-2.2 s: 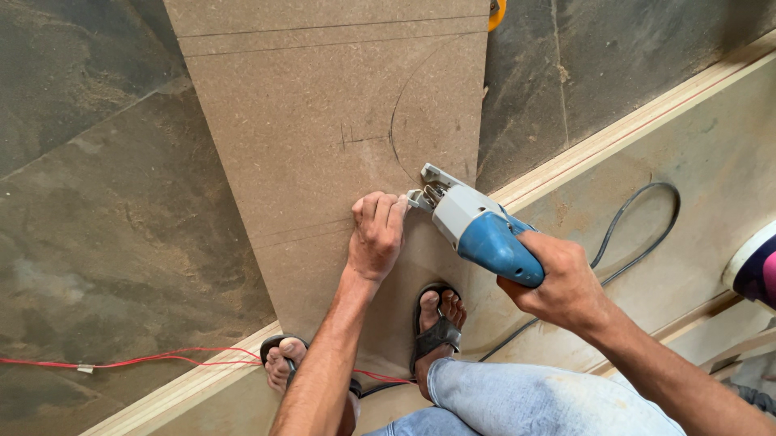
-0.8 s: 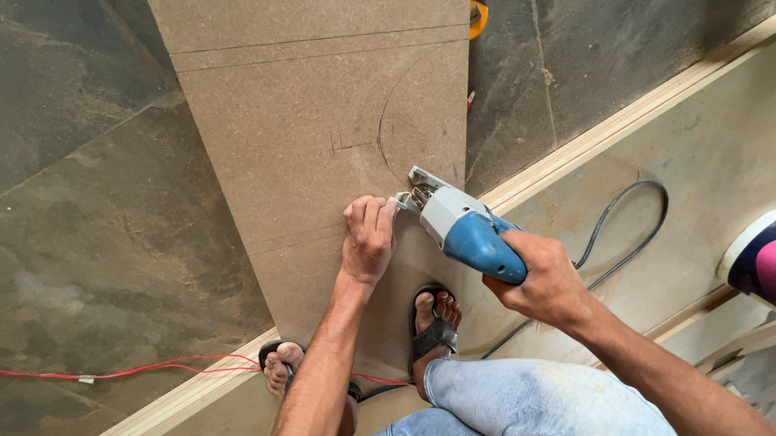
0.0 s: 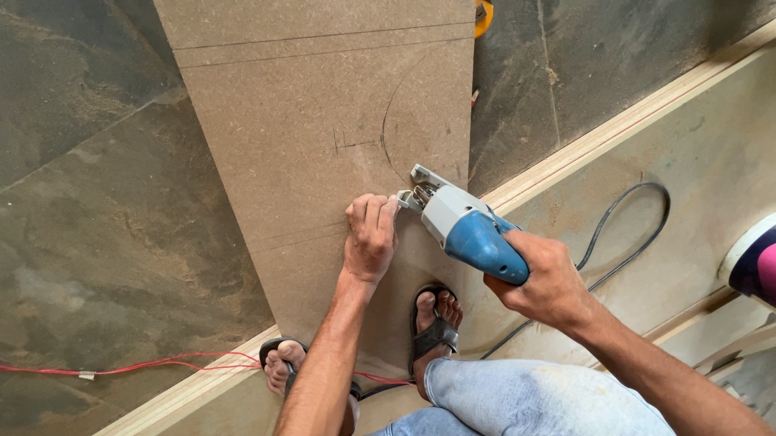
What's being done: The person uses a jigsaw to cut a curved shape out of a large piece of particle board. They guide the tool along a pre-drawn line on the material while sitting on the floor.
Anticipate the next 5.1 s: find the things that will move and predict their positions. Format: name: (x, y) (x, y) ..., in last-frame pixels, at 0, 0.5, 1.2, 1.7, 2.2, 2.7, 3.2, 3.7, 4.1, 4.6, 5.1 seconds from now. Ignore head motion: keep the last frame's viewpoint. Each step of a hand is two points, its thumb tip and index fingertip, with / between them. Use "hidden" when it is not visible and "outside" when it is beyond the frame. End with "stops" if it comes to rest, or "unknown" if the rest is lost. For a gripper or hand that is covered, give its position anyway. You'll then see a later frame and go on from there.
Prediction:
blue and grey jigsaw: (470, 231) (471, 229) (473, 228) (473, 217) (477, 212) (473, 217) (470, 214) (468, 213) (546, 228) (602, 229) (588, 218)
left hand: (395, 205)/(396, 197) (391, 207)/(393, 196) (400, 211)/(394, 200) (403, 211)/(397, 205) (404, 208)/(400, 195) (402, 203)/(397, 198) (397, 203)/(393, 194) (393, 206)/(390, 200) (389, 212)/(388, 195) (439, 249)/(429, 210) (405, 228)/(433, 193)
right hand: (489, 273)/(497, 258) (492, 269)/(498, 254) (500, 267)/(502, 250) (504, 253)/(506, 238) (507, 243)/(507, 219) (500, 250)/(506, 231) (502, 247)/(506, 235) (502, 242)/(500, 224) (569, 267)/(564, 250) (597, 250)/(594, 237) (589, 247)/(588, 241)

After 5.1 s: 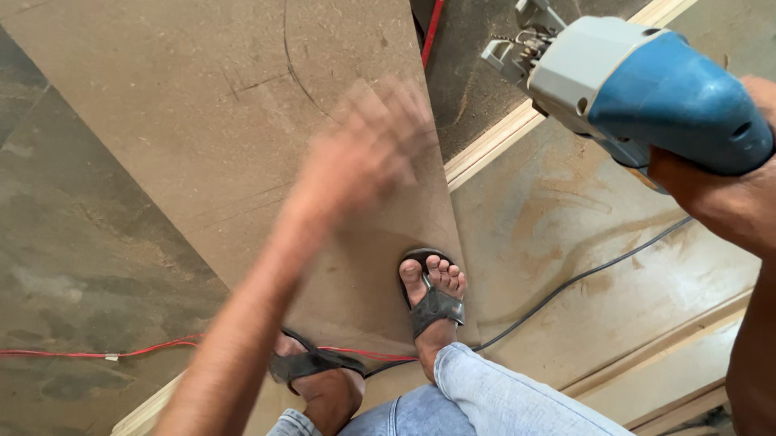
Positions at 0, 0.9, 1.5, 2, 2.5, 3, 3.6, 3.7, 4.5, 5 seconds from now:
blue and grey jigsaw: (637, 97) (492, 168) (452, 138) (421, 122) (415, 119) (384, 156) (408, 154) (411, 152) (377, 138) (370, 137)
large particle board: (267, 121) (267, 121) (267, 121) (267, 121) (267, 121) (267, 121) (267, 121) (267, 121) (213, 32) (205, 40)
left hand: (388, 162)/(413, 110) (352, 147)/(311, 102) (356, 149)/(312, 103) (418, 147)/(395, 153) (403, 148)/(395, 150) (19, 60)/outside (92, 108)/outside (91, 113)/outside outside (238, 51)/outside
right hand: (639, 146)/(637, 135) (541, 217)/(538, 160) (499, 180)/(499, 155) (472, 163)/(486, 138) (469, 161)/(476, 135) (428, 221)/(434, 188) (428, 219)/(418, 174) (434, 213)/(427, 169) (404, 177)/(414, 160) (401, 182)/(415, 166)

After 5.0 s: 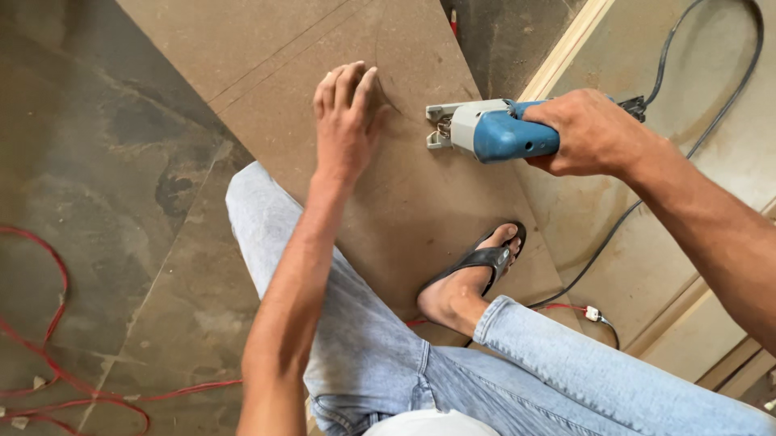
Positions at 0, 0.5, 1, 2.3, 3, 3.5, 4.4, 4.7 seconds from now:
large particle board: (352, 115) (352, 115) (352, 115) (333, 99) (324, 79) (325, 86) stops
left hand: (386, 107)/(371, 66) (423, 147)/(421, 87) (420, 145)/(419, 87) (215, 67)/(211, 87) (206, 61)/(225, 100) stops
right hand: (533, 154)/(542, 138) (530, 150)/(532, 132) (527, 150)/(526, 130) (517, 155)/(517, 135) stops

